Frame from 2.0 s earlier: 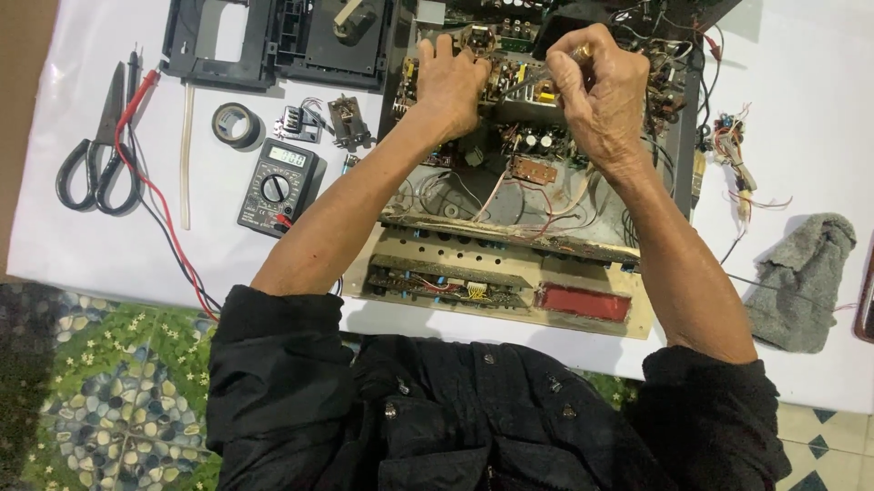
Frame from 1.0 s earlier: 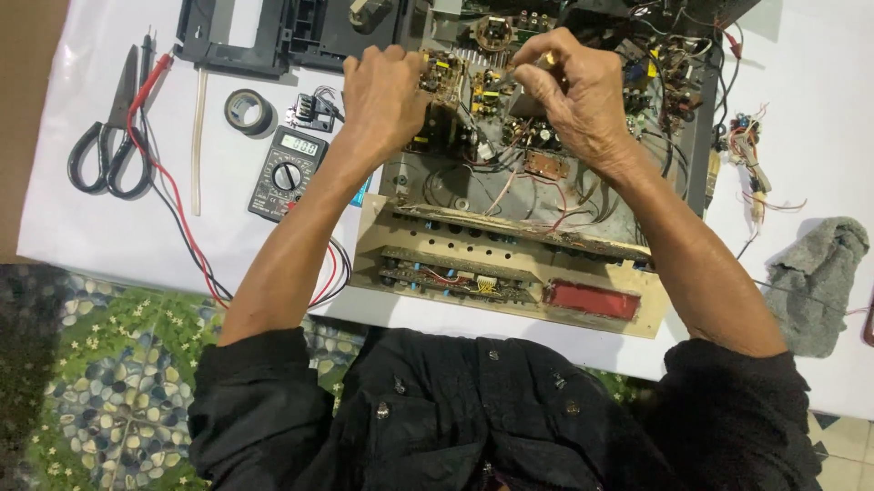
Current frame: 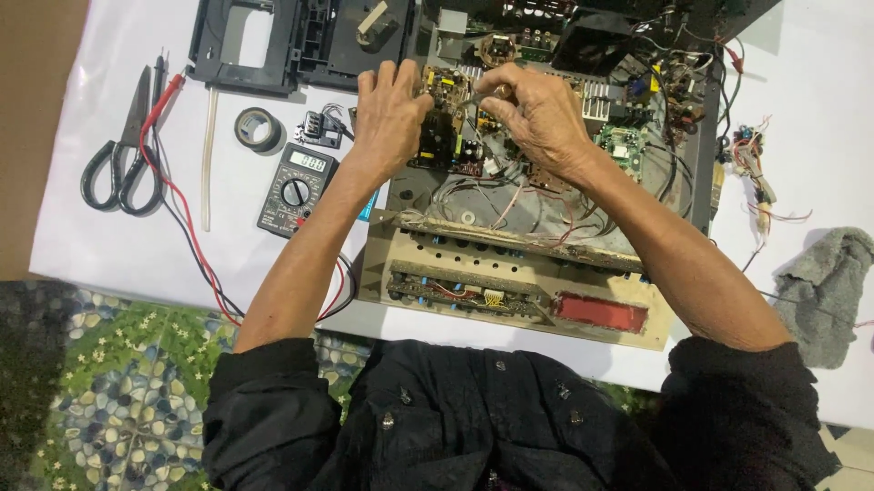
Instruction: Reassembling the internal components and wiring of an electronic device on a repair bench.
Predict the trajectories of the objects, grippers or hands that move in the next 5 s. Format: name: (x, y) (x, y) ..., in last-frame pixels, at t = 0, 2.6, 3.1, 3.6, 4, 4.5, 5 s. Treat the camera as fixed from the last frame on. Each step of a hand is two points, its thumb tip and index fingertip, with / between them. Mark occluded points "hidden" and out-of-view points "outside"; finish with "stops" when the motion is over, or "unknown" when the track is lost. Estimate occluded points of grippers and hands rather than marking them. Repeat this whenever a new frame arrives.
clear-handled tester screwdriver: (486, 94) (489, 62) (492, 61) (485, 67) (467, 73) (492, 64) (492, 66)
right hand: (483, 97)/(483, 91) (482, 59)/(485, 54) (485, 58)/(488, 53) (475, 64)/(477, 63) (458, 72)/(460, 70) (490, 57)/(490, 57) (490, 59)/(491, 60)

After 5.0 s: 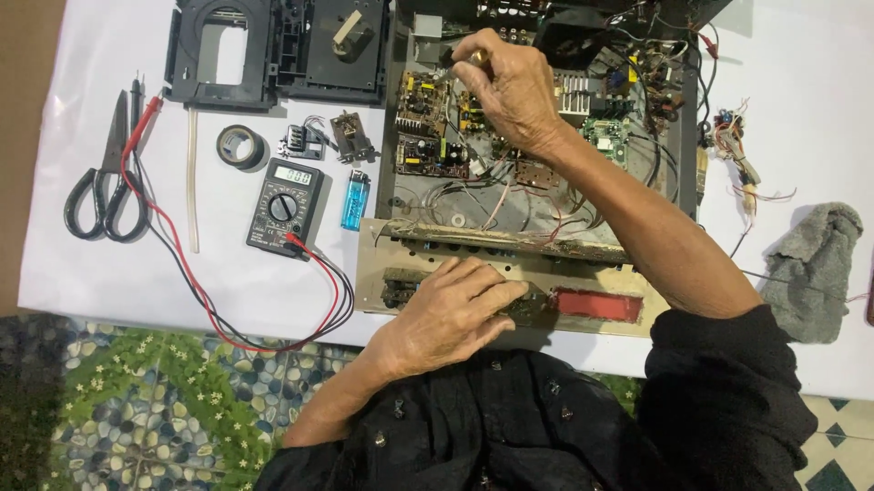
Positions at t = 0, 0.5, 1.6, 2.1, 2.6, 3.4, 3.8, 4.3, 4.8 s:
clear-handled tester screwdriver: (463, 64) (472, 87) (478, 94) (476, 103) (482, 105) (486, 106) (483, 110) (482, 116) (472, 125)
left hand: (511, 319)/(523, 288) (523, 327)/(531, 302) (427, 250)/(431, 240) (414, 221)/(417, 213) (423, 216)/(428, 208) (421, 220)/(427, 210) (448, 224)/(450, 214) (416, 208)/(414, 181) (424, 200)/(411, 163)
right hand: (460, 57)/(461, 59) (461, 84)/(463, 88) (472, 83)/(475, 89) (470, 90)/(473, 93) (477, 95)/(480, 101) (479, 97)/(482, 103) (473, 102)/(478, 106) (473, 107)/(482, 108) (461, 123)/(473, 121)

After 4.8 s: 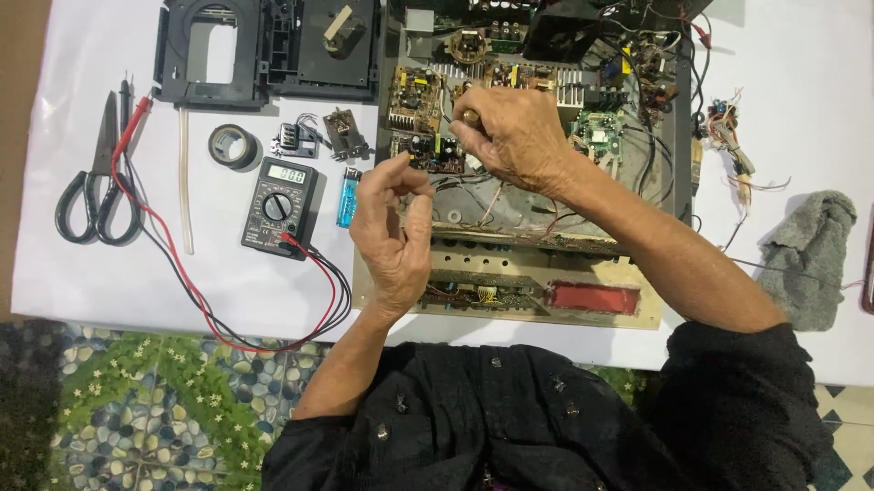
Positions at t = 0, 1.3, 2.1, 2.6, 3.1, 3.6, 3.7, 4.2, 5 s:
clear-handled tester screwdriver: (466, 120) (526, 124) (480, 153) (475, 153) (494, 148) (761, 113) (749, 101) (702, 75) (729, 67)
left hand: (419, 196)/(405, 159) (439, 193)/(447, 169) (436, 190)/(455, 166) (436, 189)/(455, 167) (442, 190)/(460, 170) (451, 193)/(460, 177) (454, 193)/(463, 178) (465, 198)/(469, 186) (475, 203)/(477, 189)
right hand: (455, 118)/(467, 116) (520, 106)/(523, 108) (479, 153)/(481, 145) (467, 156)/(467, 142) (489, 150)/(490, 141) (818, 108)/(803, 106) (794, 99)/(783, 97) (716, 82)/(719, 68) (743, 52)/(733, 56)

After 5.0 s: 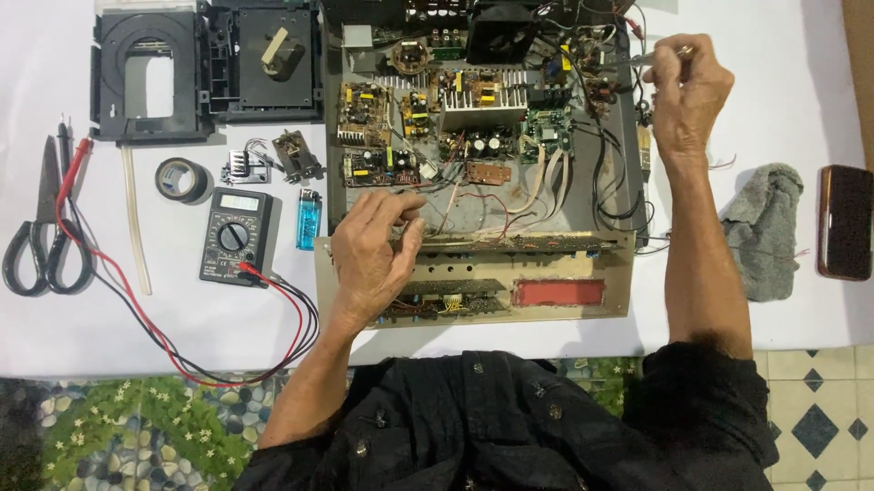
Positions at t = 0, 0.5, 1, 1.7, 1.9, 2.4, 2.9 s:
clear-handled tester screwdriver: (658, 56) (687, 103) (664, 89) (682, 92) (691, 89) (691, 87) (689, 103)
right hand: (668, 41)/(661, 45) (610, 69)/(608, 58) (580, 70)/(611, 81) (583, 64)/(626, 65) (583, 69)/(629, 64) (588, 69)/(622, 67) (593, 68)/(617, 51)

